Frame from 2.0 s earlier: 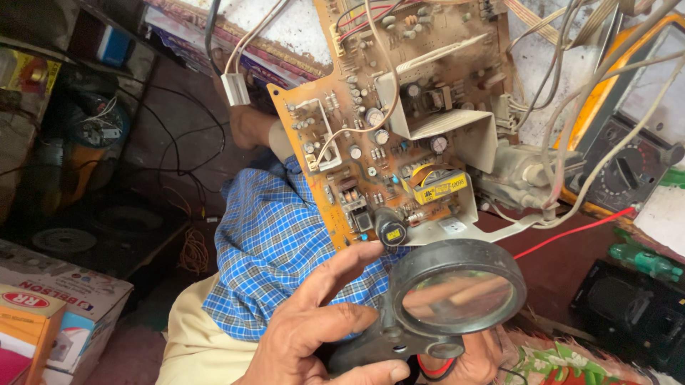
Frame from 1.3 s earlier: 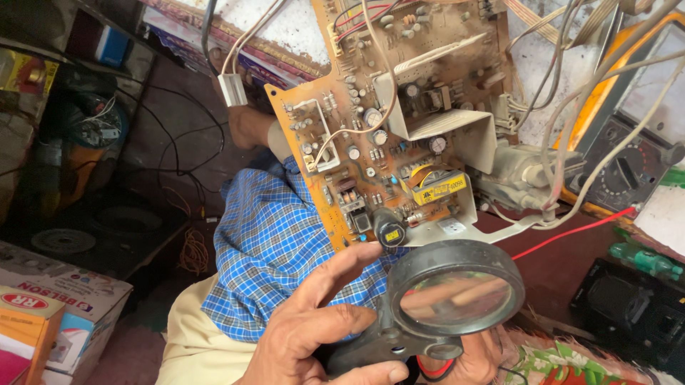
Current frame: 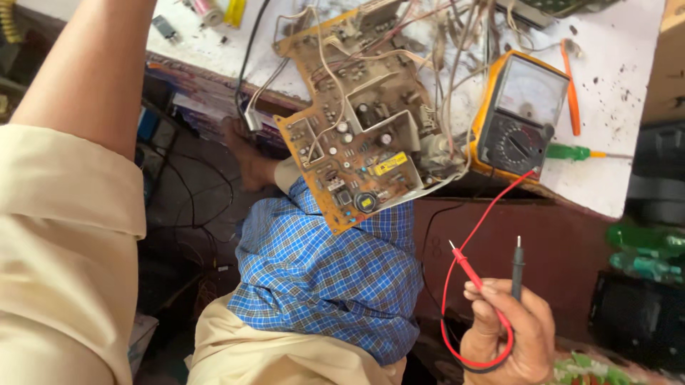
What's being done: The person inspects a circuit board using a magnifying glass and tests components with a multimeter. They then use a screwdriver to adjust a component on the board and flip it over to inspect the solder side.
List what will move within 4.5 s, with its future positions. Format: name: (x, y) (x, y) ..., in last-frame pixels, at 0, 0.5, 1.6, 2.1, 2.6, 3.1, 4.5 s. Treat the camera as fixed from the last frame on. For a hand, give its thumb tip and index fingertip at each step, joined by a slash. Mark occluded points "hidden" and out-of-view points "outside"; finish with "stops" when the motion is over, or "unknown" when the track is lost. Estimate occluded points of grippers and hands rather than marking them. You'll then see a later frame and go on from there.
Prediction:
red multimeter probe: (469, 269) (446, 261) (370, 197) stops
black multimeter probe: (517, 274) (493, 260) (443, 202) (425, 202) stops
right hand: (476, 299)/(489, 287) (454, 290)/(471, 278) (461, 204)/(460, 196) (413, 197)/(422, 191) (411, 193)/(421, 189) stops

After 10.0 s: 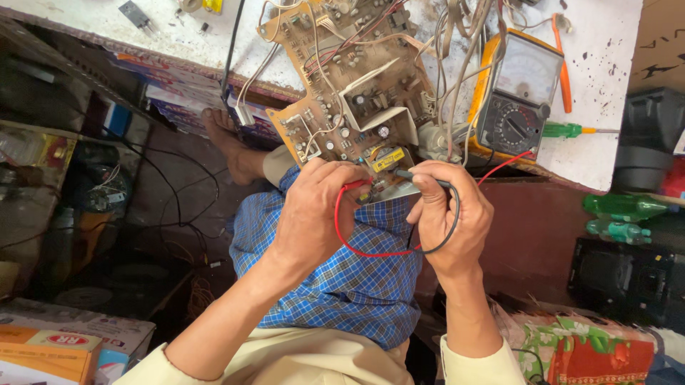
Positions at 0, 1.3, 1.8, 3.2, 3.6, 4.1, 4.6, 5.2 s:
right hand: (418, 173)/(421, 172) (398, 179)/(404, 176) (401, 176)/(405, 175) (400, 176)/(405, 175) (401, 176)/(404, 175) (395, 177)/(400, 174) (403, 175)/(409, 174) (396, 177)/(403, 174)

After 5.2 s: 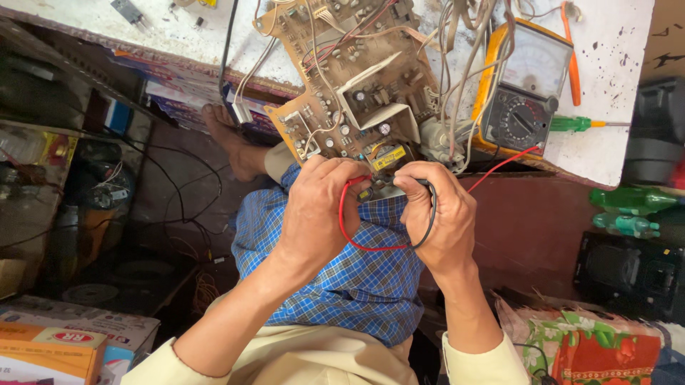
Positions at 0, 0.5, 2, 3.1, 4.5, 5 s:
black multimeter probe: (412, 181) (412, 179) (431, 194) (406, 186) (411, 175) (411, 175)
right hand: (399, 175)/(405, 172) (399, 174)/(405, 171) (449, 200)/(450, 192) (405, 187)/(406, 181) (402, 169)/(407, 170) (401, 169)/(405, 170)

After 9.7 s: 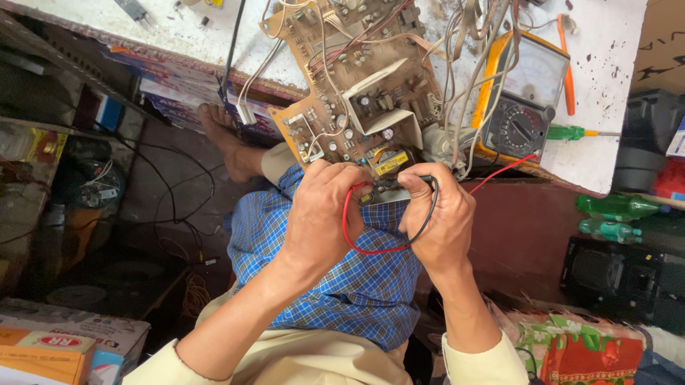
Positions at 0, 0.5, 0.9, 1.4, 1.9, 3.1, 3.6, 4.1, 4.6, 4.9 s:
red multimeter probe: (356, 186) (356, 186) (356, 185) (354, 178) (390, 225) (422, 203) (406, 194) (399, 188) stops
black multimeter probe: (412, 180) (412, 180) (412, 179) (402, 179) (412, 226) (353, 184) stops
left hand: (352, 193)/(368, 181) (351, 193)/(368, 181) (350, 193)/(367, 181) (351, 186)/(365, 177) (382, 241)/(382, 229) (350, 191)/(360, 176) (356, 190)/(362, 178) (353, 186)/(366, 177) stops
right hand: (404, 171)/(406, 177) (404, 173)/(406, 177) (404, 171)/(407, 177) (406, 168)/(407, 172) (418, 234)/(420, 219) (437, 223)/(440, 208) (404, 192)/(410, 185) (396, 179)/(402, 176) stops

